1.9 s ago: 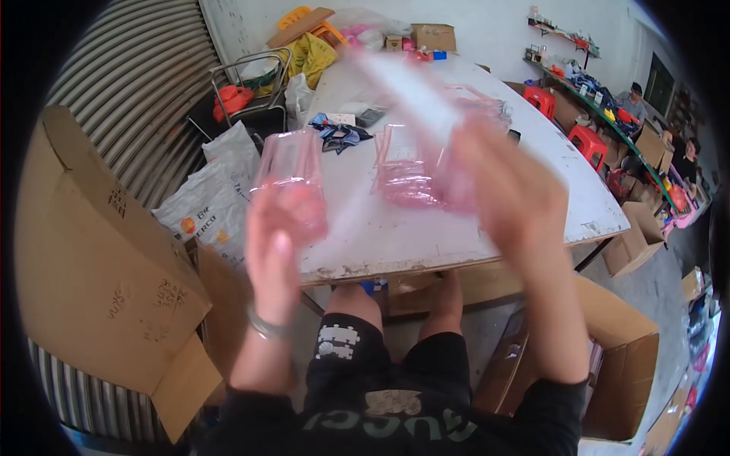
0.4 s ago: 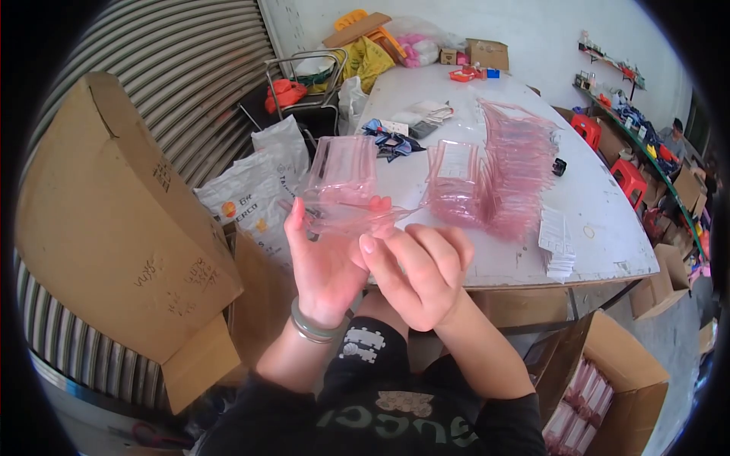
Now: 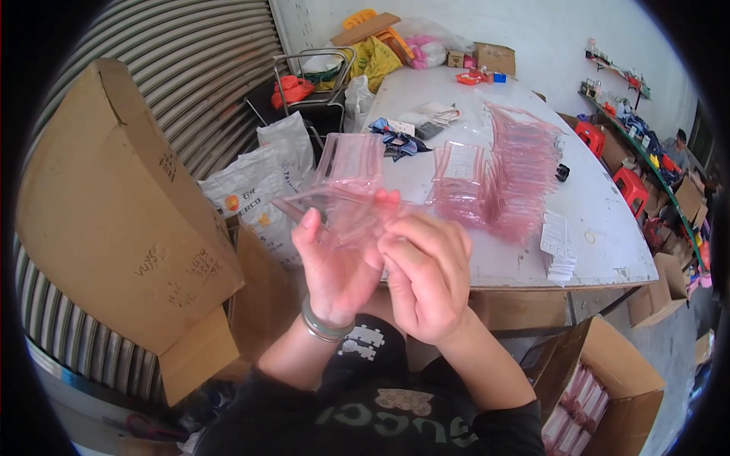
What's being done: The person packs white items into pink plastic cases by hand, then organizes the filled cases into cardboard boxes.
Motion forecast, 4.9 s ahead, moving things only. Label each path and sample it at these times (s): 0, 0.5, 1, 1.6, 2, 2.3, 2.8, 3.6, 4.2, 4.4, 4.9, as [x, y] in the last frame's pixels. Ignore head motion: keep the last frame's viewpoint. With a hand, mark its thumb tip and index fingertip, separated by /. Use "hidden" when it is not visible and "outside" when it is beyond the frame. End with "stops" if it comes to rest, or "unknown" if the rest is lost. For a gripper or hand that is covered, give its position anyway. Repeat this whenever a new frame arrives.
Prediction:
clear pink plastic case: [340, 214] [336, 222] [315, 223] [331, 226] [328, 236] [354, 228] [423, 264] [403, 269] stops
white printed card: [555, 233] [555, 233] [555, 233] [555, 233] [555, 233] [555, 233] [555, 233] [597, 234] [470, 314] [449, 309] [422, 282]
left hand: [304, 208]/[367, 187] [307, 229]/[358, 180] [305, 245]/[367, 176] [323, 247]/[383, 193] [328, 254]/[370, 201] [347, 252]/[390, 211] [395, 248]/[446, 260] [374, 245]/[422, 252] [370, 244]/[426, 255] [374, 247]/[433, 253] [385, 272]/[438, 252]
right hand: [383, 268]/[391, 242] [370, 282]/[378, 250] [380, 282]/[368, 252] [354, 315]/[360, 246] [351, 332]/[344, 270] [363, 322]/[363, 256] [557, 258]/[566, 235] [604, 257]/[606, 247] [503, 339]/[507, 316] [478, 339]/[480, 314] [456, 329]/[450, 305]

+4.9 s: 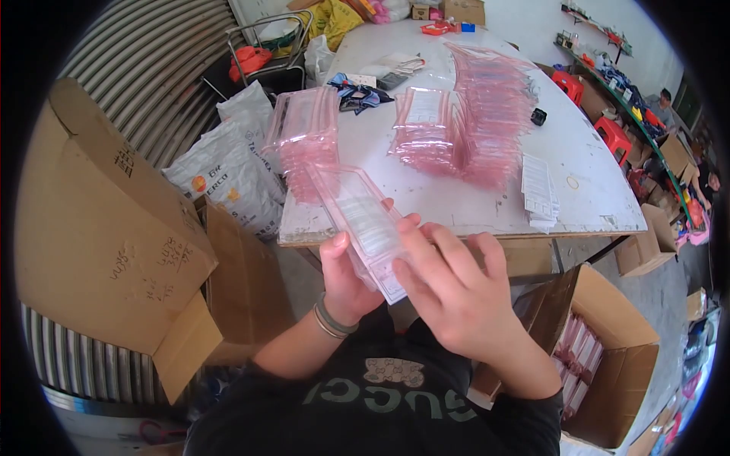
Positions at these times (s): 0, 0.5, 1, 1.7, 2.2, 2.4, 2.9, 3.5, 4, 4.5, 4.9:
clear pink plastic case: [357, 222] [361, 226] [361, 231] [364, 234] [362, 234] [360, 233] [358, 235] [353, 232] [369, 227] [424, 109] [428, 105]
white printed card: [371, 239] [364, 220] [364, 224] [367, 226] [365, 227] [362, 226] [358, 229] [352, 226] [369, 222] [426, 103] [431, 100]
clear pink plastic case: [305, 116] [305, 116] [305, 116] [305, 116] [305, 116] [305, 116] [305, 116] [305, 116] [305, 116] [305, 116] [267, 84]
left hand: [336, 232]/[398, 204] [348, 248]/[398, 201] [342, 267]/[397, 197] [353, 267]/[401, 201] [357, 267]/[406, 208] [357, 268]/[402, 209] [351, 262]/[396, 211] [344, 263]/[385, 209] [347, 230]/[407, 211] [281, 126]/[265, 120] [247, 103]/[259, 93]
right hand: [423, 289]/[412, 263] [415, 273]/[417, 256] [399, 291]/[406, 272] [410, 285]/[423, 263] [410, 280]/[414, 266] [411, 278]/[422, 258] [401, 279]/[412, 261] [396, 273]/[404, 260] [398, 281]/[387, 252] [409, 124]/[410, 104] [313, 157]/[311, 113]

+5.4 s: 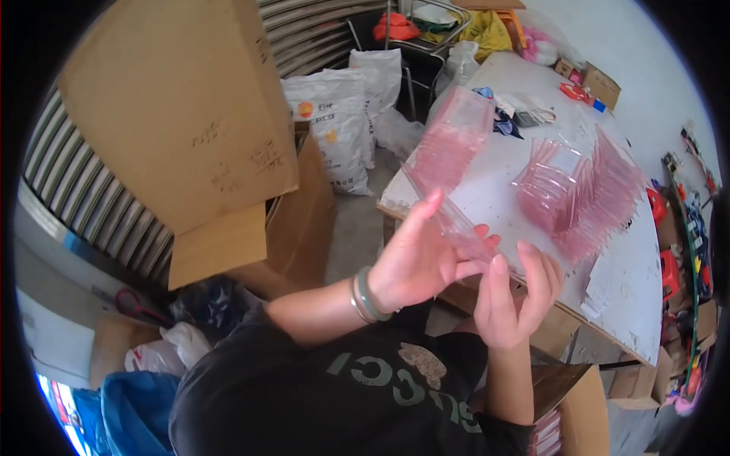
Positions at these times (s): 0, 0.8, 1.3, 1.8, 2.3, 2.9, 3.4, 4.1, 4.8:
clear pink plastic case: [451, 222] [410, 232] [412, 219] [427, 205] [381, 191] [394, 188] [474, 179] [464, 191] [447, 188]
white printed card: [602, 280] [602, 280] [602, 280] [602, 280] [602, 280] [602, 280] [602, 280] [605, 279] [487, 255]
left hand: [428, 183]/[483, 204] [415, 224]/[449, 218] [424, 225]/[444, 211] [444, 246]/[465, 199] [383, 224]/[419, 184] [375, 176]/[423, 173] [418, 154]/[470, 172] [417, 168]/[470, 194] [405, 169]/[455, 193]
right hand: [494, 265]/[499, 255] [450, 308]/[455, 303] [435, 287]/[442, 266] [429, 291]/[442, 249] [396, 294]/[403, 234] [415, 269]/[413, 238] [473, 299]/[480, 277] [614, 296]/[618, 284] [497, 302]/[509, 277]

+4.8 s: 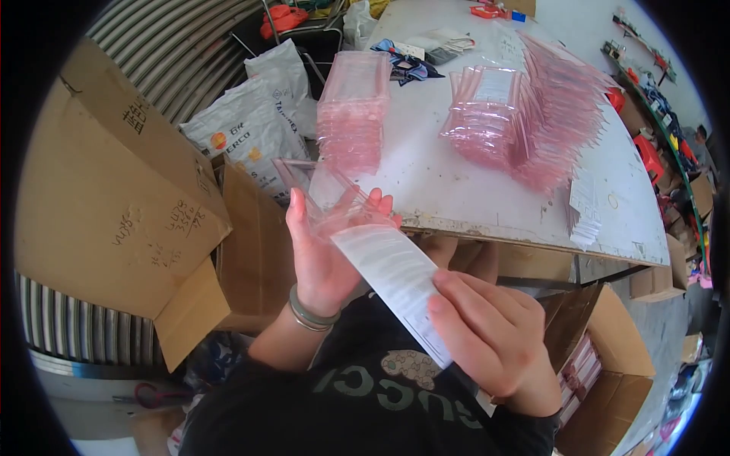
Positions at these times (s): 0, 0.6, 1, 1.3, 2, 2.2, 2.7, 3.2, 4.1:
clear pink plastic case: [331, 199] [349, 212] [358, 225] [362, 221] [440, 75] [488, 78] stops
white printed card: [397, 285] [370, 254] [365, 222] [363, 215] [445, 70] [491, 68] [487, 75] stops
clear pink plastic case: [357, 79] [357, 79] [357, 79] [357, 79] [357, 79] [357, 79] [361, 75] [333, 134] [343, 189]
left hand: [285, 193]/[361, 187] [296, 209]/[381, 187] [324, 236]/[391, 196] [328, 244]/[398, 204] [333, 128]/[322, 100] [336, 86]/[319, 80] [337, 82]/[326, 81] [256, 110]/[355, 90] [313, 193]/[371, 147]
right hand: [440, 326]/[444, 297] [399, 295]/[393, 267] [412, 279]/[413, 259] [405, 280]/[411, 253] [469, 146]/[468, 109] [470, 99]/[476, 76] [377, 118]/[379, 104] [407, 184]/[416, 151] [373, 286]/[397, 206]

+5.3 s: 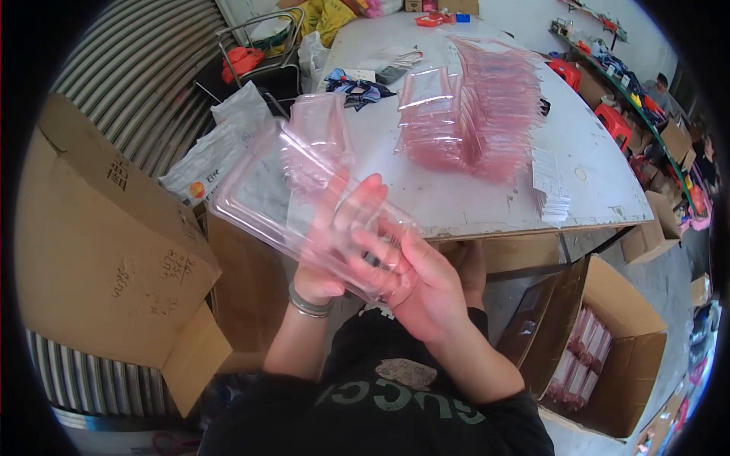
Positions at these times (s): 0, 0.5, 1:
clear pink plastic case: [308, 211] [302, 202] [377, 227]
left hand: [340, 288]/[340, 169] [264, 241]/[322, 161] [334, 224]/[406, 221]
right hand: [415, 231]/[377, 216] [553, 206]/[559, 185] [550, 196]/[549, 194]

